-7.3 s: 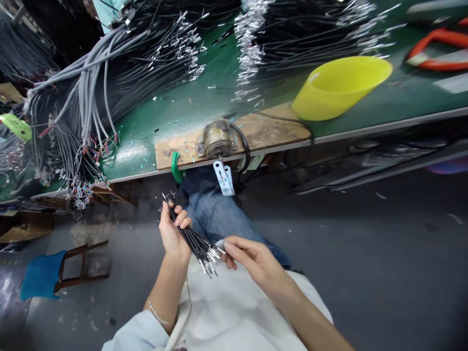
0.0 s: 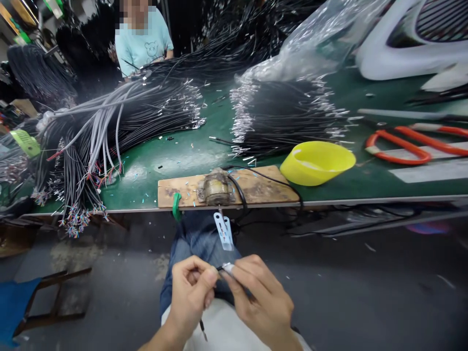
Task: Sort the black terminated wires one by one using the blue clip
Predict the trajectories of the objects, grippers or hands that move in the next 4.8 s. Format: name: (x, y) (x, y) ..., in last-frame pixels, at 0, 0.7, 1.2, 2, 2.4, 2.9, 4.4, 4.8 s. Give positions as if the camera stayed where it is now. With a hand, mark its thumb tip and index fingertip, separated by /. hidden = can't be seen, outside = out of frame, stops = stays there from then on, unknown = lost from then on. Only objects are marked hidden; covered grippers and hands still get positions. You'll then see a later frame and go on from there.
single short black wire: (203, 292) (206, 273) (205, 261) (211, 269) (169, 269) (187, 272) (204, 280) (211, 277)
left hand: (215, 269)/(216, 283) (231, 277)/(227, 280) (228, 261)/(224, 264) (221, 267)/(219, 271) (146, 246)/(153, 255) (152, 252)/(136, 245) (215, 262)/(214, 276) (221, 266)/(220, 278)
right hand: (228, 271)/(221, 277) (231, 258)/(227, 270) (225, 211)/(218, 230) (226, 253)/(220, 266) (204, 296)/(193, 301) (224, 287)/(218, 290) (219, 258)/(218, 265) (228, 253)/(228, 266)

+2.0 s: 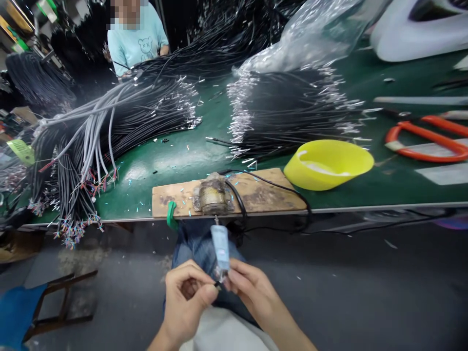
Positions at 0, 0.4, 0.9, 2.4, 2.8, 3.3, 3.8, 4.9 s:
single short black wire: (208, 286) (163, 286) (183, 289) (201, 298) (208, 294) (209, 297) (208, 317) (201, 330)
left hand: (217, 287)/(216, 289) (135, 265)/(144, 273) (146, 266)/(130, 259) (213, 277)/(213, 291) (219, 281)/(219, 294) (223, 277)/(222, 295) (225, 280)/(222, 298) (212, 285)/(223, 308)
right hand: (224, 267)/(220, 280) (201, 316)/(191, 319) (221, 307)/(215, 310) (216, 273)/(216, 280) (227, 268)/(227, 282) (226, 266)/(230, 287) (226, 269)/(225, 281) (229, 271)/(223, 285)

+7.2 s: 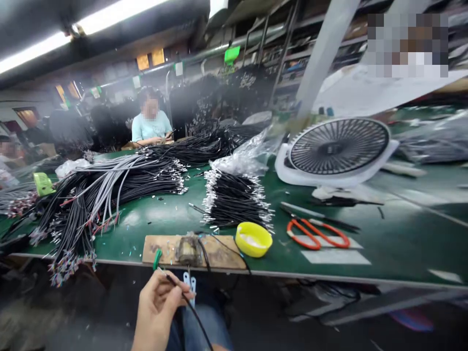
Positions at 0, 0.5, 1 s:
left hand: (179, 285)/(177, 283) (189, 216)/(192, 212) (200, 214)/(206, 211)

